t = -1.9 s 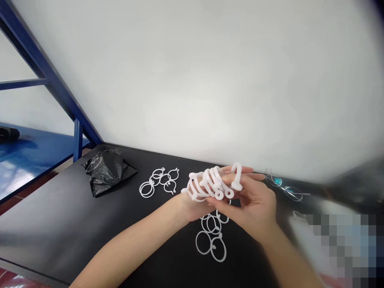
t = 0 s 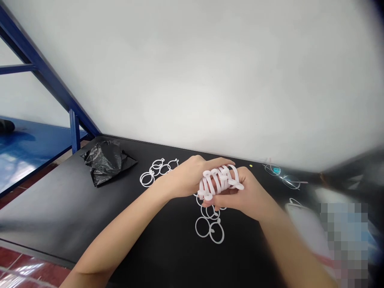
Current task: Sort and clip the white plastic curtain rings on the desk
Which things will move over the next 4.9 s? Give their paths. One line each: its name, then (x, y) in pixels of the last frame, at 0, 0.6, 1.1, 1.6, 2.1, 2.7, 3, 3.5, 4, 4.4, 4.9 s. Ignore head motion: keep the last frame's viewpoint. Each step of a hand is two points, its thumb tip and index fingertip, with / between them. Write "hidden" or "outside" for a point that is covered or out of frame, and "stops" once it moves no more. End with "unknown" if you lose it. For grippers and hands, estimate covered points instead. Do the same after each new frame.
bunch of white plastic curtain rings: (218, 182) (216, 180) (217, 185) (209, 181) (212, 183) (223, 172) (232, 174) (230, 176) (230, 177) (229, 177) (232, 173)
left hand: (218, 185)/(233, 171) (219, 181)/(227, 177) (216, 184)/(223, 181) (222, 188)/(222, 186) (215, 186)/(228, 180) (205, 168)/(202, 177) (209, 173)/(200, 182) (213, 170)/(208, 180) (215, 174)/(209, 180) (220, 166)/(206, 179) (211, 167)/(214, 169)
right hand: (207, 205)/(203, 196) (217, 182)/(215, 200) (222, 188)/(212, 210) (217, 195)/(204, 211) (219, 190)/(206, 204) (220, 179)/(215, 190) (224, 181)/(219, 199) (221, 180)/(228, 203) (227, 176)/(221, 200) (225, 181)/(220, 205) (226, 170)/(216, 191)

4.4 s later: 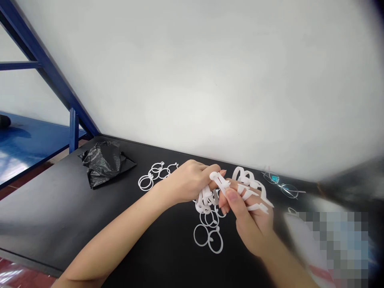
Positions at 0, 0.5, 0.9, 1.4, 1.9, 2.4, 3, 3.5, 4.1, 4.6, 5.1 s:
bunch of white plastic curtain rings: (232, 186) (235, 182) (241, 186) (244, 183) (248, 186) (251, 183) (235, 182) (238, 175) (246, 180) (240, 187) (239, 176)
left hand: (223, 174)/(208, 186) (213, 174)/(216, 177) (217, 172)/(210, 180) (222, 174)/(219, 176) (216, 174)/(219, 192) (231, 180)/(224, 174) (207, 175)/(219, 160) (214, 169)/(215, 172) (219, 168)/(224, 159) (225, 174)/(231, 168) (215, 169)/(211, 174)
right hand: (228, 190)/(223, 215) (229, 179)/(218, 200) (229, 185)/(219, 203) (229, 181)/(225, 200) (234, 182)/(235, 206) (240, 176)/(235, 201) (207, 191)/(212, 196) (221, 179)/(216, 184) (223, 191)/(219, 195) (211, 186)/(213, 185) (217, 182)/(217, 193)

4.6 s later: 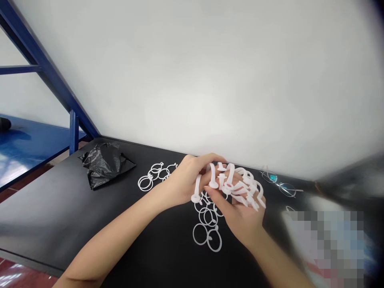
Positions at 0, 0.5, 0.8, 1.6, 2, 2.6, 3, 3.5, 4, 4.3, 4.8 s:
bunch of white plastic curtain rings: (236, 184) (235, 174) (238, 177) (230, 181) (234, 171) (239, 174) (183, 168) (156, 175) (154, 184) (154, 184) hidden
left hand: (222, 172)/(228, 166) (213, 168)/(209, 173) (207, 172)/(196, 185) (207, 167)/(217, 161) (209, 163)/(207, 166) (214, 166)/(199, 175) (161, 130)/(159, 139) (157, 129)/(158, 140) (164, 135)/(165, 143) (174, 139)/(174, 147) (196, 214)/(200, 200)
right hand: (209, 184)/(211, 183) (215, 180)/(215, 191) (217, 182)/(219, 201) (198, 192)/(204, 188) (212, 178)/(211, 183) (224, 172)/(225, 190) (178, 173)/(180, 180) (159, 184)/(161, 181) (161, 179)/(162, 179) (198, 195)/(197, 198) (215, 225)/(214, 209)

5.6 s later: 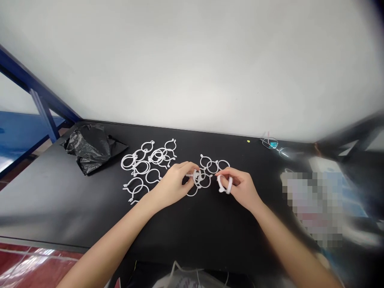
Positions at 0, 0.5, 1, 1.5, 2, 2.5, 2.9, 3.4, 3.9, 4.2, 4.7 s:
bunch of white plastic curtain rings: (207, 180) (198, 178) (200, 181) (208, 181) (214, 176) (202, 178) (204, 181) (209, 180) (205, 181) (201, 179) (201, 185)
left hand: (193, 176)/(200, 172) (187, 170)/(194, 168) (190, 176)/(193, 175) (185, 189)/(190, 183) (190, 179)/(194, 173) (189, 160)/(192, 155) (206, 182)/(203, 169) (197, 165)/(199, 165) (203, 172)/(204, 171) (206, 178)/(206, 171) (200, 170)/(205, 172)
right hand: (218, 177)/(216, 180) (206, 176)/(203, 179) (211, 174)/(209, 177) (229, 165)/(223, 167) (234, 171)/(234, 171) (208, 180)/(206, 180) (206, 181)/(200, 175) (206, 173)/(210, 177) (206, 179)/(209, 173) (204, 177)/(207, 172) (206, 181)/(203, 180)

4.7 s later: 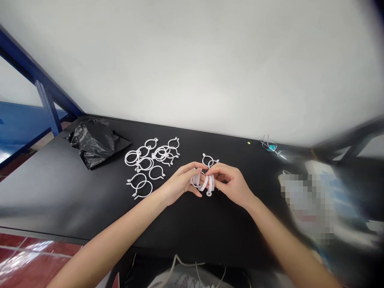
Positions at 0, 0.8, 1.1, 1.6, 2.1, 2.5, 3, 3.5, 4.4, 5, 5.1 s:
bunch of white plastic curtain rings: (204, 182) (205, 177) (203, 177) (195, 166) (209, 183) (212, 189) (212, 185) (212, 189) (202, 179) (203, 184) (203, 183)
left hand: (204, 167)/(208, 170) (206, 168)/(210, 167) (206, 170)/(210, 166) (210, 180)/(219, 176) (226, 218)/(231, 208) (227, 220)/(230, 219) (215, 196)/(227, 222) (211, 193)/(190, 194) (203, 180)/(207, 167) (209, 185)/(214, 173) (211, 184)/(215, 176)
right hand: (209, 178)/(206, 178) (210, 173)/(209, 169) (214, 172)/(211, 169) (222, 169)/(217, 176) (211, 190)/(204, 175) (205, 183)/(202, 182) (226, 182)/(202, 177) (219, 196)/(206, 186) (201, 188)/(204, 173) (202, 190)/(203, 180) (203, 187)/(204, 182)

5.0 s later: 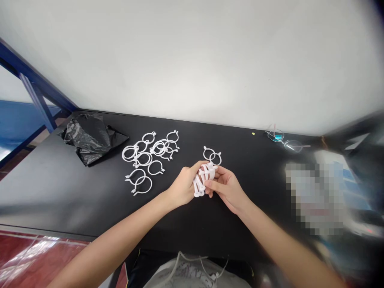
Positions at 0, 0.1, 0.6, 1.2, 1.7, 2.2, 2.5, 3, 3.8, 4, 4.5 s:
bunch of white plastic curtain rings: (204, 178) (204, 177) (204, 181) (199, 184) (197, 182) (198, 185) (198, 186) (198, 188) (197, 185) (201, 183) (203, 181)
left hand: (211, 179)/(216, 167) (212, 178)/(217, 170) (216, 190)/(213, 189) (210, 189)/(211, 185) (198, 183)/(195, 187) (206, 187)/(208, 188) (197, 181)/(209, 172) (198, 180)/(208, 174) (204, 181)/(203, 184) (207, 187)/(205, 186) (201, 179)/(199, 186)
right hand: (203, 185)/(204, 175) (204, 182)/(205, 177) (202, 196)/(202, 189) (208, 181)/(204, 192) (206, 185)/(209, 193) (207, 188)/(212, 202) (206, 184)/(207, 192) (203, 185)/(209, 193) (210, 187)/(209, 202) (205, 190)/(208, 194) (207, 181)/(206, 190)

